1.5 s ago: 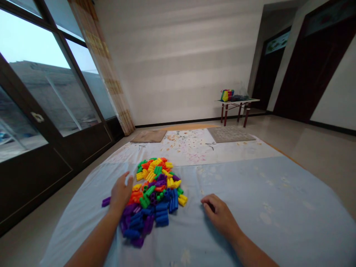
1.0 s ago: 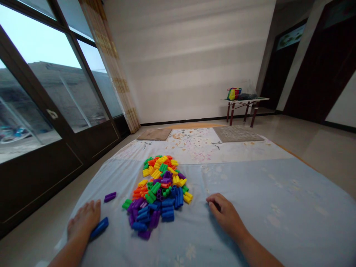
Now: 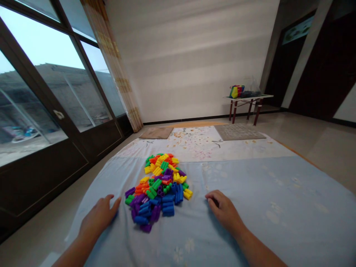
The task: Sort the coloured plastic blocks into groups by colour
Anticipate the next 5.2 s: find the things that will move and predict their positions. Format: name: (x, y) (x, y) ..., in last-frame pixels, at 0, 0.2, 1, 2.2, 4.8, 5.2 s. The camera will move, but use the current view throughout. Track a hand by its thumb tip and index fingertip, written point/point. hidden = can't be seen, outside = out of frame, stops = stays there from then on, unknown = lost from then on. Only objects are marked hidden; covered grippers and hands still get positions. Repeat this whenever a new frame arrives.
pile of coloured plastic blocks: (159, 189) (159, 189) (163, 189) (160, 190) (168, 185) (165, 196)
left hand: (121, 198)/(115, 197) (116, 211)/(111, 216) (150, 173)/(152, 169) (151, 215)/(147, 199) (182, 164)/(180, 162) (172, 183)/(173, 179)

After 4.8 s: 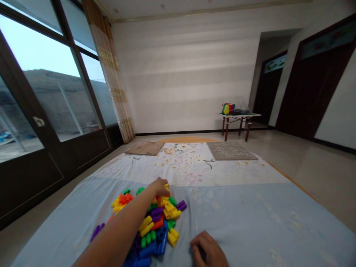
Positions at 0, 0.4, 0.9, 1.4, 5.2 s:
pile of coloured plastic blocks: (149, 221) (140, 245) (142, 236) (144, 235) (119, 265)
left hand: (169, 191)/(167, 188) (151, 224)/(155, 215) outside/(121, 245) (128, 252)/(119, 228) outside
right hand: (195, 247)/(190, 250) (196, 248)/(192, 252) (196, 250)/(192, 252) (197, 251)/(192, 253) (235, 251)/(227, 240)

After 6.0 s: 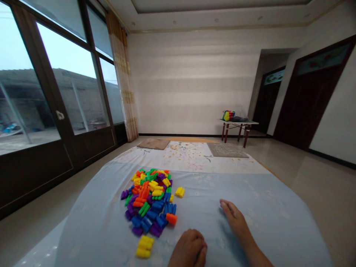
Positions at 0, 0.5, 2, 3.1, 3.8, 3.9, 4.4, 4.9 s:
pile of coloured plastic blocks: (149, 200) (149, 200) (149, 200) (149, 200) (149, 200) (149, 200) (150, 199) (154, 194)
left hand: (201, 251)/(206, 251) (201, 248)/(206, 251) outside/(222, 254) outside/(228, 261) outside/(227, 263) outside/(214, 246) (120, 200)/(122, 194) (121, 205)/(123, 198)
right hand: (222, 204)/(219, 203) (222, 203)/(219, 202) (227, 214)/(231, 204) (243, 208)/(249, 200) (264, 214)/(271, 208) (265, 214)/(271, 208) (172, 191)/(171, 183) (126, 200)/(131, 192)

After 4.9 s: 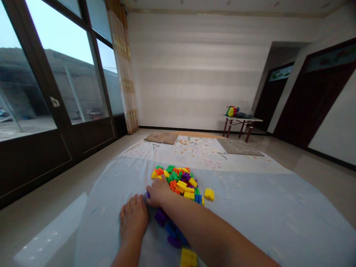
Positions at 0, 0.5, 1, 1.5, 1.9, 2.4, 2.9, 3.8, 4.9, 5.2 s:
pile of coloured plastic blocks: (177, 194) (184, 207) (189, 198) (196, 208) (194, 200) (199, 208) (202, 211) (205, 219) (212, 205) (208, 201)
right hand: (146, 200)/(149, 191) (178, 198)/(177, 191) (152, 222)/(155, 203) (187, 216)/(187, 205) (144, 187)/(147, 174) (170, 185)/(173, 178) (167, 198)/(166, 189) (192, 182)/(191, 178) (210, 184)/(207, 175) (213, 177)/(213, 174)

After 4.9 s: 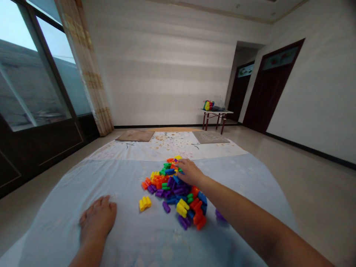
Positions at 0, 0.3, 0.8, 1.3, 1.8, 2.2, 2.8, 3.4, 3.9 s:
pile of coloured plastic blocks: (178, 192) (177, 190) (176, 190) (177, 191) (175, 190) (173, 190) (168, 191) (167, 194) (166, 194)
purple plastic block: (221, 216) (221, 216) (221, 216) (201, 202) (201, 204) hidden hidden hidden hidden
yellow plastic block: hidden hidden (168, 238) (168, 238) (171, 246) hidden hidden hidden hidden
left hand: (111, 202)/(107, 198) (110, 202)/(107, 198) (111, 202)/(107, 198) (111, 197)/(108, 197) (166, 228)/(160, 210) unknown
right hand: (177, 174)/(175, 167) (182, 168)/(183, 165) (205, 199)/(204, 184) (200, 212)/(195, 201) (199, 224)/(198, 203) (189, 226)/(185, 200) (185, 172)/(185, 165) (171, 157)/(172, 157) (162, 163)/(161, 167)

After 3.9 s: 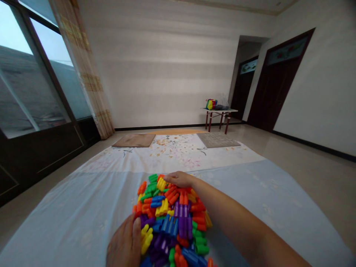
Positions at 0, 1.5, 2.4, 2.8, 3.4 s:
pile of coloured plastic blocks: (171, 220) (169, 229) (171, 230) (174, 226) (169, 232)
right hand: (164, 178)/(164, 181) (196, 232)/(193, 196) (218, 236)/(211, 224) (220, 231)/(213, 226) (226, 244)/(217, 233)

